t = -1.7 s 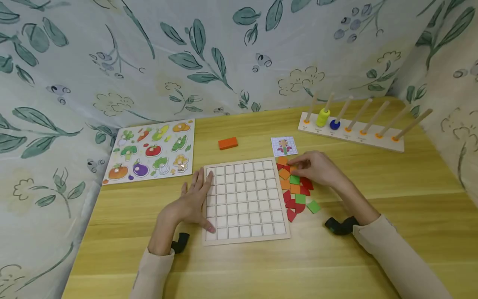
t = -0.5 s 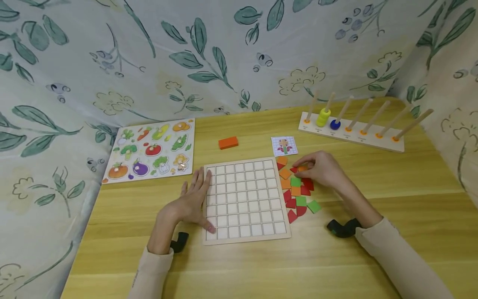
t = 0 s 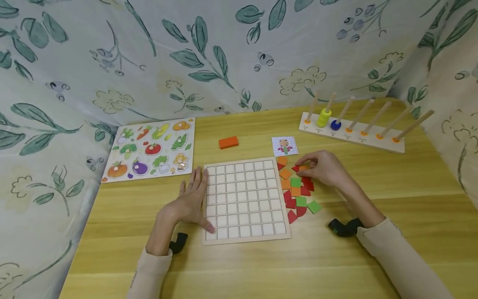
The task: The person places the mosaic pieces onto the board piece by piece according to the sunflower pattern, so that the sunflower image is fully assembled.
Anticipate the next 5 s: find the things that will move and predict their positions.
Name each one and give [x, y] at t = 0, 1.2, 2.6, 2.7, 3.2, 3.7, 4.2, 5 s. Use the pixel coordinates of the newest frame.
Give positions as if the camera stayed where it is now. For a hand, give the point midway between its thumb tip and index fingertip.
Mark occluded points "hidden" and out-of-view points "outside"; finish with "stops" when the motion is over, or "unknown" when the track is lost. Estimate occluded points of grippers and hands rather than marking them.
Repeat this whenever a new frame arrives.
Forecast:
red triangle tile: [296, 169] [298, 168] [256, 177] [255, 177] [253, 175] stops
right hand: [302, 170] [304, 170] [261, 176] [260, 176] [257, 175] [257, 174] [279, 161] [295, 161]

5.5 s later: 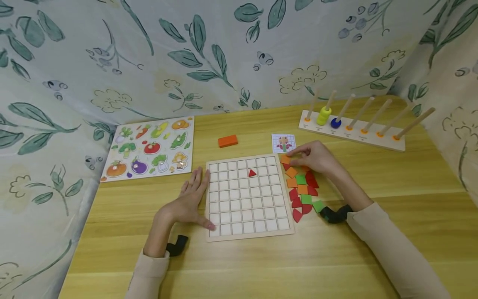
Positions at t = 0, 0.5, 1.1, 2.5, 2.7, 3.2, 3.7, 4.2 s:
orange square tile: [285, 159] [286, 162] [291, 162] [247, 172] [243, 174] stops
right hand: [293, 159] [292, 159] [298, 162] [252, 173] [248, 176] stops

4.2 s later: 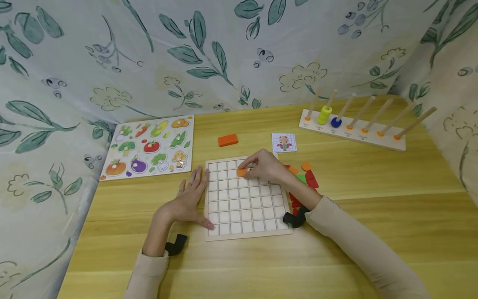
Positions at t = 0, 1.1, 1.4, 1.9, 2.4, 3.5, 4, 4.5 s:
red triangle tile: hidden hidden hidden [285, 166] [288, 167] [286, 169] [286, 167] [268, 165]
right hand: [245, 174] [247, 172] [273, 162] [290, 168] [292, 167] [291, 170] [292, 167] [273, 166]

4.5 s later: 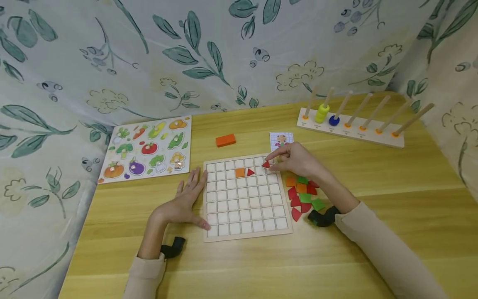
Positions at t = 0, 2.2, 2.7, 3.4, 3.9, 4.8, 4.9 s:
red triangle tile: [266, 164] [231, 174] stops
right hand: [271, 165] [234, 176] [253, 169] [302, 168] stops

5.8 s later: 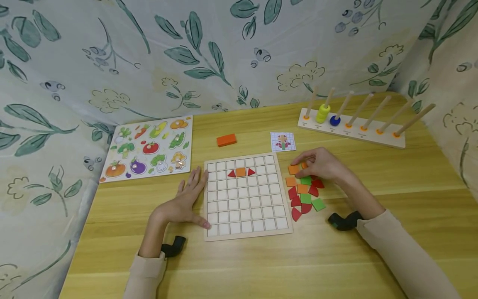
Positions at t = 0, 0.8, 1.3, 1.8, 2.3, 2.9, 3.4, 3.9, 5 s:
orange square tile: [294, 169] [271, 173] [254, 180] stops
right hand: [298, 171] [277, 174] [260, 182] [259, 182] [257, 182] [262, 177] [307, 162] [305, 167] [299, 167]

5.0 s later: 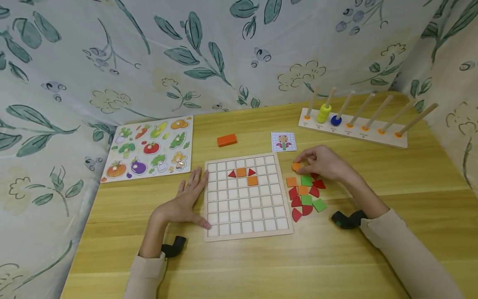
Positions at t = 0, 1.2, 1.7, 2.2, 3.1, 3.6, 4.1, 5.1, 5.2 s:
orange round tile: [297, 167] [245, 182] [242, 182] [242, 182] [242, 182] [242, 182] [242, 182] hidden hidden
orange square tile: [291, 182] hidden hidden hidden [292, 173] [291, 173] [289, 174] [236, 182] [235, 182]
right hand: [299, 168] [248, 183] [245, 184] [257, 175] [297, 172] [297, 175] [296, 175] [241, 184] [240, 185]

